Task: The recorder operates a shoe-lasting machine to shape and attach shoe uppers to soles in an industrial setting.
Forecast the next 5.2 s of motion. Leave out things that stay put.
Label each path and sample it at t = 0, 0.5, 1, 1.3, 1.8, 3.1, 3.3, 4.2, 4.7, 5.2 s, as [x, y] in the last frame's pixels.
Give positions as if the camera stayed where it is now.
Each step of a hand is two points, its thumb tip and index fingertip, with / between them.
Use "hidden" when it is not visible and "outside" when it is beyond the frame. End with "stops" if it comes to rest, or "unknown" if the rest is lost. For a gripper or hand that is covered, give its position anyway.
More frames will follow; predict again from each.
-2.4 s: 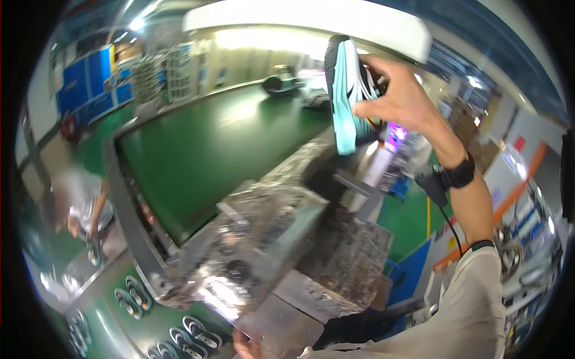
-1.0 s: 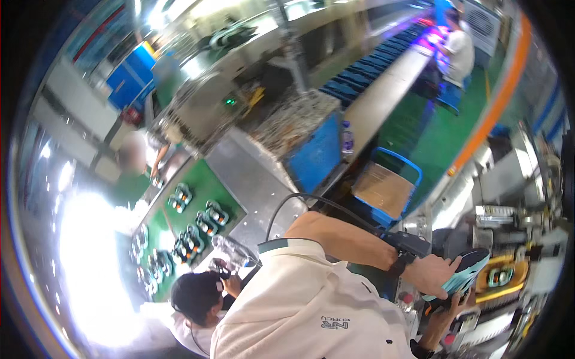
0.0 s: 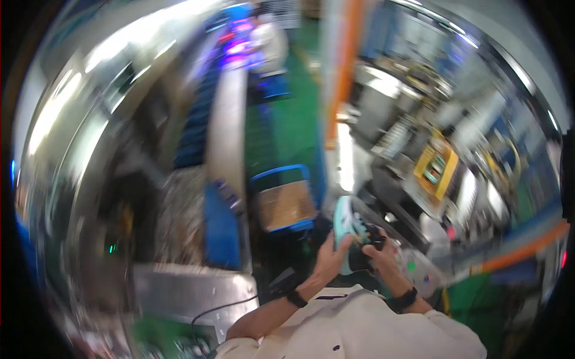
black and turquoise sneaker: [355, 233] [473, 239] [487, 239] [469, 184] [430, 169] [438, 158] [438, 158] hidden hidden hidden
black and turquoise sneaker: [436, 168] [436, 168] [435, 166] [443, 177] [327, 187] [344, 227] [328, 239] [177, 340] [146, 344] [87, 335]
black and turquoise sneaker: hidden hidden hidden hidden hidden hidden hidden [56, 230] [54, 228] [40, 208]
left hand: [349, 238]/[342, 229] [437, 189]/[425, 181] [429, 175]/[423, 168] [424, 185]/[423, 186] [313, 210]/[308, 202] [333, 237]/[330, 234] [323, 263]/[318, 257] [189, 336]/[193, 336] [157, 341]/[155, 348] [221, 304]/[230, 296]
right hand: [362, 248]/[367, 227] [470, 249]/[478, 240] [487, 249]/[496, 245] [471, 183]/[475, 183] [431, 163]/[439, 160] [481, 93]/[482, 91] [446, 78]/[449, 79] [99, 145]/[85, 139] [57, 221]/[48, 233] [33, 205]/[27, 185]

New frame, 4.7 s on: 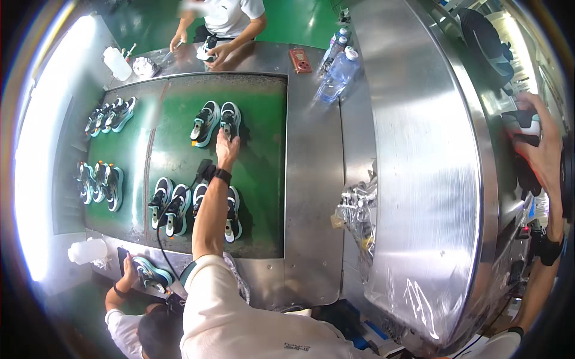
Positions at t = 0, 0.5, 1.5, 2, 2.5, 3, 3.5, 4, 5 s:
black and turquoise sneaker: [230, 120] [219, 125] stops
black and turquoise sneaker: [524, 127] hidden outside outside outside outside outside outside hidden
black and turquoise sneaker: hidden hidden outside outside outside outside outside outside [253, 230]
left hand: [236, 138]/[222, 128] [331, 305]/[334, 305] outside outside outside outside outside outside [252, 231]/[242, 221]

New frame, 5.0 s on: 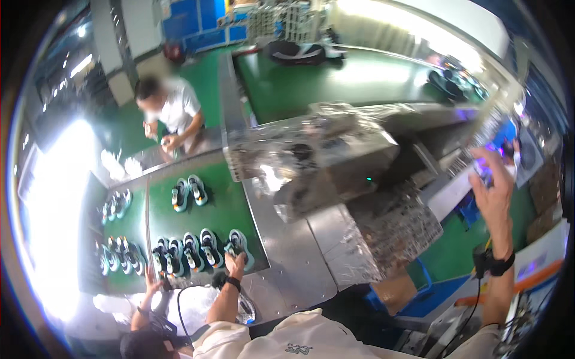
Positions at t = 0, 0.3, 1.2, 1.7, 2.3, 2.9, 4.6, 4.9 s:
black and turquoise sneaker: [238, 248] [231, 238] [231, 241] hidden hidden hidden hidden hidden
black and turquoise sneaker: [301, 52] [301, 52] [325, 66] [418, 46] [476, 328] hidden outside outside
black and turquoise sneaker: hidden hidden hidden hidden outside outside [439, 352] [422, 347]
left hand: [243, 255]/[234, 252] [243, 250]/[228, 245] [243, 251]/[233, 246] [260, 249]/[250, 244] [463, 328]/[464, 323] outside [431, 351]/[432, 345] [410, 354]/[410, 346]
right hand: [475, 174]/[477, 153] [363, 59]/[342, 34] [326, 78]/[336, 59] [414, 76]/[429, 30] [481, 329]/[501, 321] unknown

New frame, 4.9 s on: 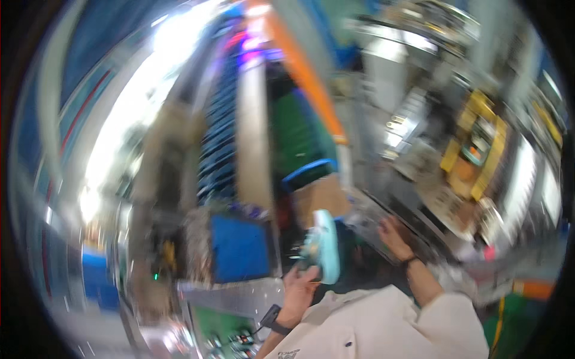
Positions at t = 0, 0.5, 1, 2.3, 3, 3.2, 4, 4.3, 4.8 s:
black and turquoise sneaker: [319, 249] [276, 300] [225, 317] hidden hidden hidden hidden hidden hidden
black and turquoise sneaker: [115, 274] [115, 274] [115, 274] [115, 274] [113, 250] [158, 243] [180, 233] [181, 232] [186, 231]
left hand: [313, 270]/[311, 261] [278, 302]/[280, 302] [228, 321]/[230, 321] [117, 280]/[121, 287] [121, 272]/[106, 256] [163, 266]/[148, 243] unknown
right hand: [380, 229]/[383, 223] [314, 182]/[312, 180] [129, 235]/[122, 239] [201, 227]/[202, 225] [194, 232]/[188, 219] [178, 237]/[166, 207] [191, 233]/[180, 221] stops

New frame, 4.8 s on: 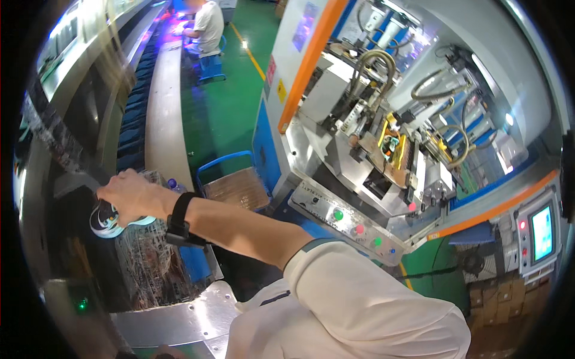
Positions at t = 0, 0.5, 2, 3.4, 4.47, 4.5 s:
black and turquoise sneaker: [115, 218] [155, 209] [404, 152] [386, 146] hidden hidden
black and turquoise sneaker: [390, 144] [390, 144] [394, 153] [304, 212] outside outside
left hand: outside [466, 330]/[488, 299] [385, 158]/[382, 158] [303, 227]/[297, 223] outside outside
right hand: [126, 222]/[109, 198] [168, 220]/[161, 182] [406, 146]/[409, 150] [319, 209]/[320, 204] unknown

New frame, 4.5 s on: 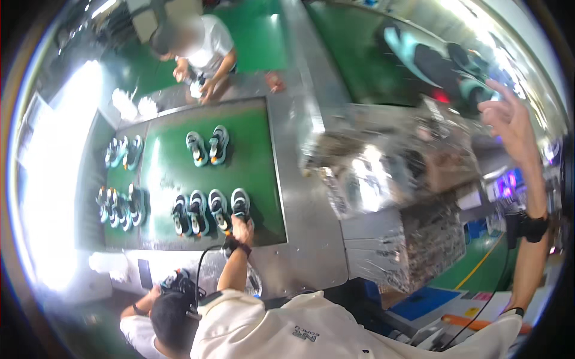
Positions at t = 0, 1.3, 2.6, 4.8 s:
black and turquoise sneaker: [418, 58] [453, 316] hidden outside
left hand: [250, 219]/[235, 211] [468, 319]/[463, 330] outside outside/[389, 358]
right hand: [489, 115]/[490, 88] [466, 354]/[488, 349] outside unknown

